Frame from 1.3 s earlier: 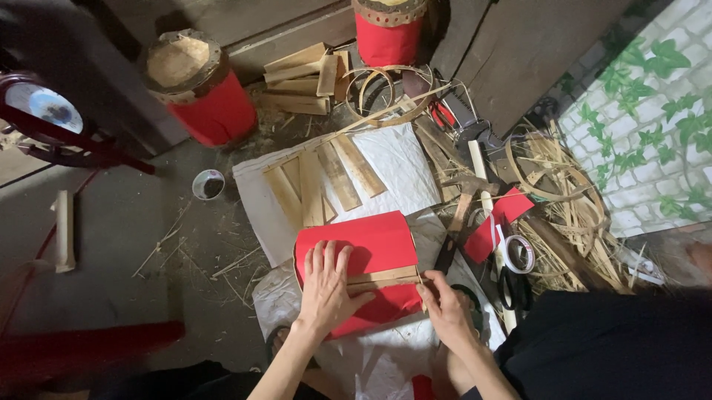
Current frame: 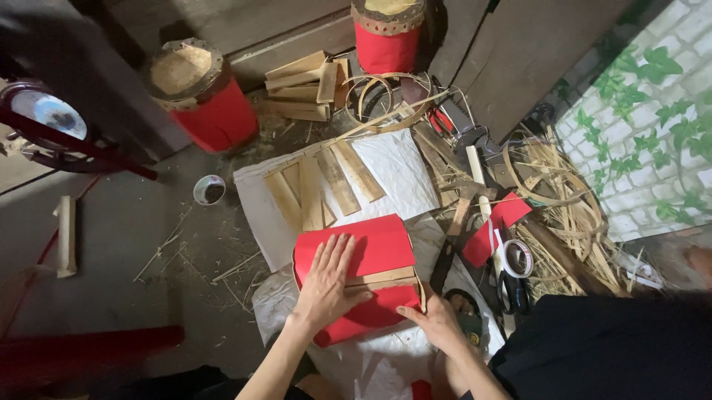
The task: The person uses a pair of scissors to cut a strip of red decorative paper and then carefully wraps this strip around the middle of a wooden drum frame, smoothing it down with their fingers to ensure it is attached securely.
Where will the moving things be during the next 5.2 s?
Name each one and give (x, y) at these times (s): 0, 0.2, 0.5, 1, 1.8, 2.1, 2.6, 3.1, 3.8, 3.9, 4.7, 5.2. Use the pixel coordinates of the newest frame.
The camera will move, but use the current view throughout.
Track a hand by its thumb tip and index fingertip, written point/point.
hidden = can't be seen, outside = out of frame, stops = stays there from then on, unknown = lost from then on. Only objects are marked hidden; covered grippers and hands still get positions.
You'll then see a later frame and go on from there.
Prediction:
red paper strip: (496, 229) (496, 229) (496, 229) (496, 229) (496, 229) (496, 229) (496, 229) (496, 229) (493, 231) (491, 229) (503, 166) (361, 274)
left hand: (377, 295)/(356, 239) (377, 296)/(360, 243) (375, 317)/(359, 244) (377, 317)/(360, 247) (313, 331)/(308, 317) (310, 319)/(308, 316) (310, 315)/(306, 318) (359, 303)/(361, 274) (364, 301)/(370, 278) (365, 301)/(369, 278) (361, 303)/(369, 278) (361, 312)/(362, 307)
right hand: (399, 309)/(425, 313) (399, 308)/(416, 315) (400, 305)/(420, 308) (385, 305)/(389, 266) (385, 300)/(388, 267) (386, 299)/(387, 267) (381, 298)/(387, 266) (399, 306)/(387, 269) (487, 264)/(491, 262) (482, 262)/(487, 262) (502, 196)/(495, 194) (405, 254)/(392, 247)

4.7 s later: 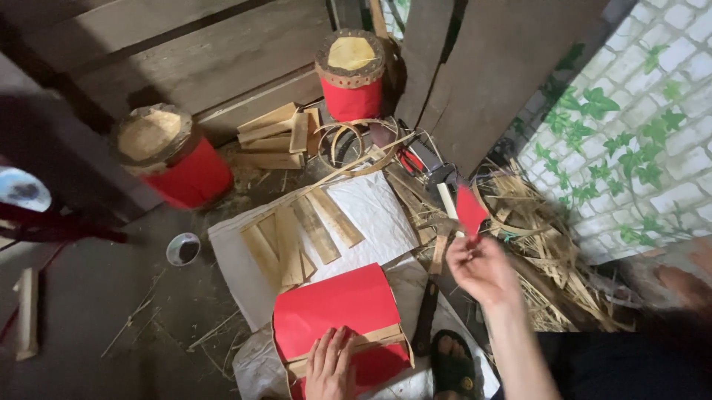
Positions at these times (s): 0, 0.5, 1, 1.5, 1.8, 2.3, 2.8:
red paper strip: (471, 210) (337, 342) (336, 335) (344, 338) (336, 367) (342, 366) (347, 358)
wooden drum frame covered in red paper: (340, 331) (339, 343) (342, 347) (344, 342) (342, 337) stops
left hand: (346, 362)/(352, 335) (346, 372)/(347, 367) (344, 377)/(349, 345) (347, 381)/(353, 350) (338, 381)/(346, 343) (340, 383)/(345, 348) (343, 375)/(343, 346)
right hand: (473, 239)/(466, 238) (384, 312)/(370, 305) (394, 307)/(383, 298) (395, 314)/(386, 303) (384, 331)/(377, 327) (391, 339)/(383, 311) (389, 339)/(395, 297)

